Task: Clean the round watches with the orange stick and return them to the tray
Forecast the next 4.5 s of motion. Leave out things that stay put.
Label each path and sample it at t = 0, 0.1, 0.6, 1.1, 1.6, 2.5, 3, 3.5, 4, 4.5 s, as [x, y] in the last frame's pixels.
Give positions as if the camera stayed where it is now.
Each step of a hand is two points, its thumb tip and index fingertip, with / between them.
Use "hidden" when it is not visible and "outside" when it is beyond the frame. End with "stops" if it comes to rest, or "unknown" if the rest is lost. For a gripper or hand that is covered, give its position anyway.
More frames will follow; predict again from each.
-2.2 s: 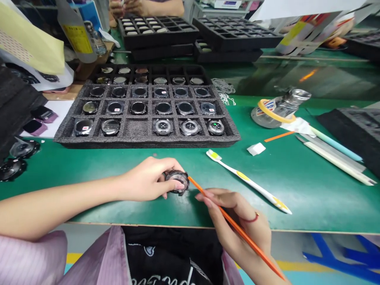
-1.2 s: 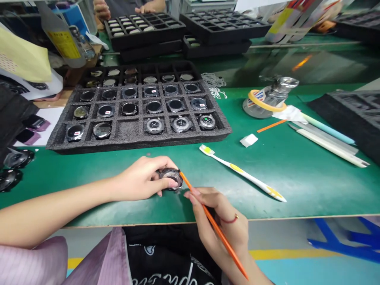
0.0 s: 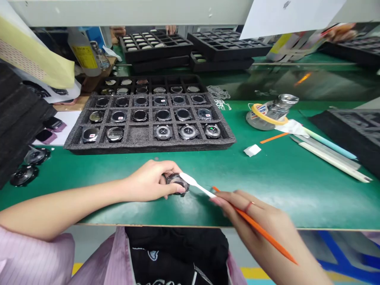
long orange stick: [254, 224] [283, 243] [261, 237] [278, 239] [246, 216] [269, 214] [261, 220] [263, 181] [234, 220] [243, 201]
white and yellow toothbrush: [218, 199] [236, 210] [223, 204] [240, 210] [220, 194] [237, 183] [230, 188] [244, 169] [246, 173] [246, 173]
left hand: [187, 193]/[181, 182] [186, 193]/[181, 182] [182, 186]/[181, 180] [180, 185]/[180, 181] [181, 191]/[182, 183] [180, 187]/[188, 180] [184, 188]/[189, 182] [184, 181]/[191, 174] [182, 186]/[183, 183] [183, 186]/[184, 183]
right hand: [223, 203]/[216, 205] [229, 208]/[221, 206] [230, 207]/[221, 209] [234, 213]/[227, 213] [223, 190]/[221, 195] [223, 189]/[226, 191] [224, 189]/[225, 191] [237, 167]/[242, 167] [203, 200]/[206, 200] [207, 186]/[207, 189]

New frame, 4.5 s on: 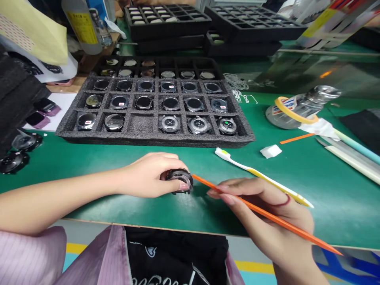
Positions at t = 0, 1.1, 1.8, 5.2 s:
long orange stick: [266, 215] [234, 219] [229, 226] hidden
round black watch: [179, 180] [178, 175] [177, 175] [135, 125]
left hand: [187, 186]/[188, 183] [185, 182]/[189, 174] [184, 181]/[188, 172] [105, 132]/[116, 122]
right hand: [218, 190]/[218, 194] [208, 196]/[210, 204] [206, 199]/[207, 206] unknown

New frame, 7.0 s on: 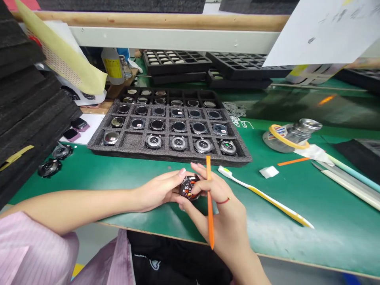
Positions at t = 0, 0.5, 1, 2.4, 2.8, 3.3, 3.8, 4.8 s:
long orange stick: [210, 203] [225, 208] [231, 213] [244, 208] [232, 217] [220, 207] [215, 211] [215, 211]
round black watch: [189, 188] [189, 186] [190, 191] [191, 190] [191, 189] [190, 194] stops
left hand: [193, 169]/[203, 183] [190, 165]/[206, 185] [196, 169]/[198, 197] [192, 168]/[212, 187] [193, 168]/[209, 189] [197, 171]/[196, 193] [212, 210]/[196, 189] [209, 200]/[198, 184]
right hand: [180, 195]/[192, 195] [190, 200]/[201, 175] [197, 205]/[195, 191] [216, 179]/[220, 182] [201, 193]/[203, 195] [185, 202]/[195, 175] [185, 209]/[192, 180] [183, 209]/[193, 179]

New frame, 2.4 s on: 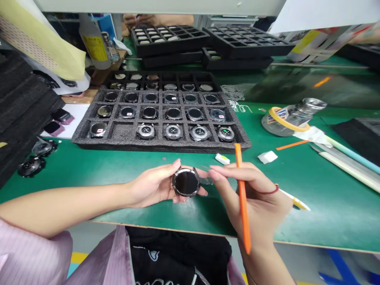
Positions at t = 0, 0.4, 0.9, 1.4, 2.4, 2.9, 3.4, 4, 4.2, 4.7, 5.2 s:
long orange stick: [243, 199] [230, 210] [217, 200] [211, 204] [212, 204] outside [369, 121] [234, 182] [261, 189] [261, 189] [254, 214]
round black watch: [186, 182] [185, 181] [185, 186] [189, 188] [187, 186] [176, 177] [179, 180] [181, 182] [185, 187] stops
left hand: [186, 158]/[208, 177] [187, 159]/[205, 180] [192, 161]/[191, 184] [208, 205]/[191, 180] [205, 193]/[193, 175] [188, 183]/[182, 176] [189, 186]/[189, 178] [194, 191]/[192, 182] [195, 197]/[193, 189] [193, 197]/[193, 188] [192, 196]/[192, 189]
right hand: [213, 169]/[217, 172] [197, 184]/[199, 187] [180, 195]/[190, 167] [179, 202]/[186, 172] [177, 203]/[187, 171] [354, 104]/[299, 120] [309, 110]/[309, 117] [194, 177]/[196, 185] [204, 182]/[208, 192] [208, 181]/[212, 189] [210, 192]/[214, 201]

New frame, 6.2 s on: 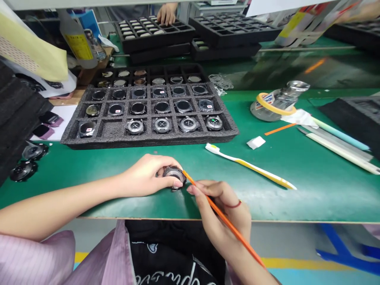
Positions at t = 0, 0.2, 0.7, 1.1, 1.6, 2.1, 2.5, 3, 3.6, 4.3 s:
long orange stick: [224, 219] [222, 237] [247, 228] [231, 212] [218, 222] [226, 228] [223, 233] [216, 240] [223, 236] [236, 230]
round black watch: [173, 177] [173, 180] [172, 178] [171, 181] [173, 185] [174, 186] [174, 183] [174, 185] [172, 181] [171, 182]
left hand: [183, 185]/[182, 179] [182, 185]/[181, 179] [180, 182]/[181, 173] [178, 188]/[179, 178] [181, 194]/[182, 187] [183, 191]/[181, 185] [183, 190]/[180, 184] [183, 190]/[178, 183] [183, 188]/[174, 179] [178, 188]/[181, 181]
right hand: [197, 196]/[201, 207] [197, 198]/[198, 209] [207, 197]/[208, 199] [191, 187]/[191, 191] [197, 200]/[195, 206] [200, 201]/[200, 209] [197, 206]/[199, 214] [197, 204]/[195, 212] [195, 197]/[196, 208] [202, 196]/[202, 194]

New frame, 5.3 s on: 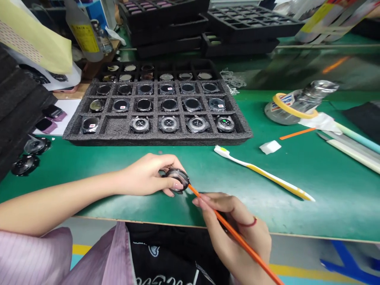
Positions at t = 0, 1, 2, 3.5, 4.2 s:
long orange stick: [236, 236] [232, 234] [242, 220] [234, 228] [222, 232]
right hand: [202, 199]/[203, 206] [198, 195]/[200, 204] [198, 190]/[199, 197] [196, 196]/[196, 199] [195, 197]/[194, 204]

